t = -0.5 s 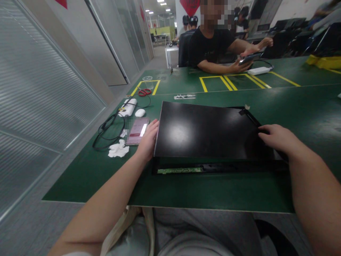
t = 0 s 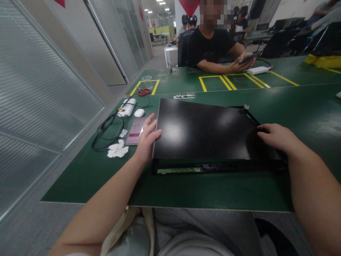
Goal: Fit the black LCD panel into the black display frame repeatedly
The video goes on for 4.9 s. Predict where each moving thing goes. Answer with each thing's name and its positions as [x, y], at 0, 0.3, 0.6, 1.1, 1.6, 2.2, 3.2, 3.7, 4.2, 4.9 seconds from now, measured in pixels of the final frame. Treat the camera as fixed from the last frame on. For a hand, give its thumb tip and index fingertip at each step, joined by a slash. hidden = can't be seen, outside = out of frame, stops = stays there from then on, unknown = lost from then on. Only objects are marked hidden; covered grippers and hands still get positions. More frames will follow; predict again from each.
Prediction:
black LCD panel: [208, 131] [208, 130] [210, 129] [205, 125] [217, 122] [275, 104] [299, 112] hidden hidden [278, 104]
left hand: [160, 131]/[164, 121] [160, 133]/[163, 119] [161, 133]/[162, 118] [142, 125]/[150, 116] [145, 120]/[153, 122] [154, 121]/[163, 128] [156, 125]/[165, 129] [156, 125]/[165, 129] [156, 125]/[165, 129] [156, 123]/[160, 126]
right hand: [256, 132]/[256, 129] [256, 130]/[257, 126] [258, 126]/[260, 128] [262, 120]/[253, 122] [284, 115]/[265, 117] [321, 111]/[300, 102] [324, 122]/[329, 123] unknown

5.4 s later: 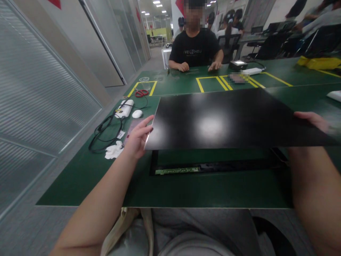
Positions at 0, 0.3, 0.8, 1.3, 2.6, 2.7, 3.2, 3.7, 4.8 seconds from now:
black LCD panel: [226, 119] [211, 124] [195, 128] [200, 129] [208, 133] [209, 133] [209, 134] [209, 135] [208, 137]
left hand: [150, 127]/[153, 118] [145, 127]/[155, 119] [140, 126]/[148, 113] [146, 130]/[152, 113] [155, 137]/[155, 121] [156, 138]/[156, 121] [157, 138]/[157, 122] [158, 138]/[157, 123] [166, 141]/[161, 130]

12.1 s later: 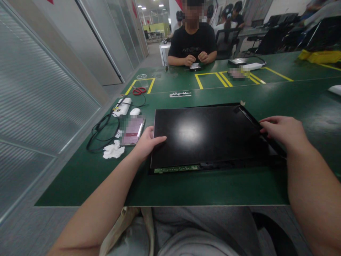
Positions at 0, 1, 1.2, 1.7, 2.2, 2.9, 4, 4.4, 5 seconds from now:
left hand: [167, 138]/[159, 129] [163, 133]/[161, 125] [164, 132]/[162, 123] [164, 134]/[163, 122] [163, 134]/[159, 124] [164, 134]/[158, 125] [165, 135]/[158, 125] [164, 134]/[159, 125] [161, 136]/[159, 129]

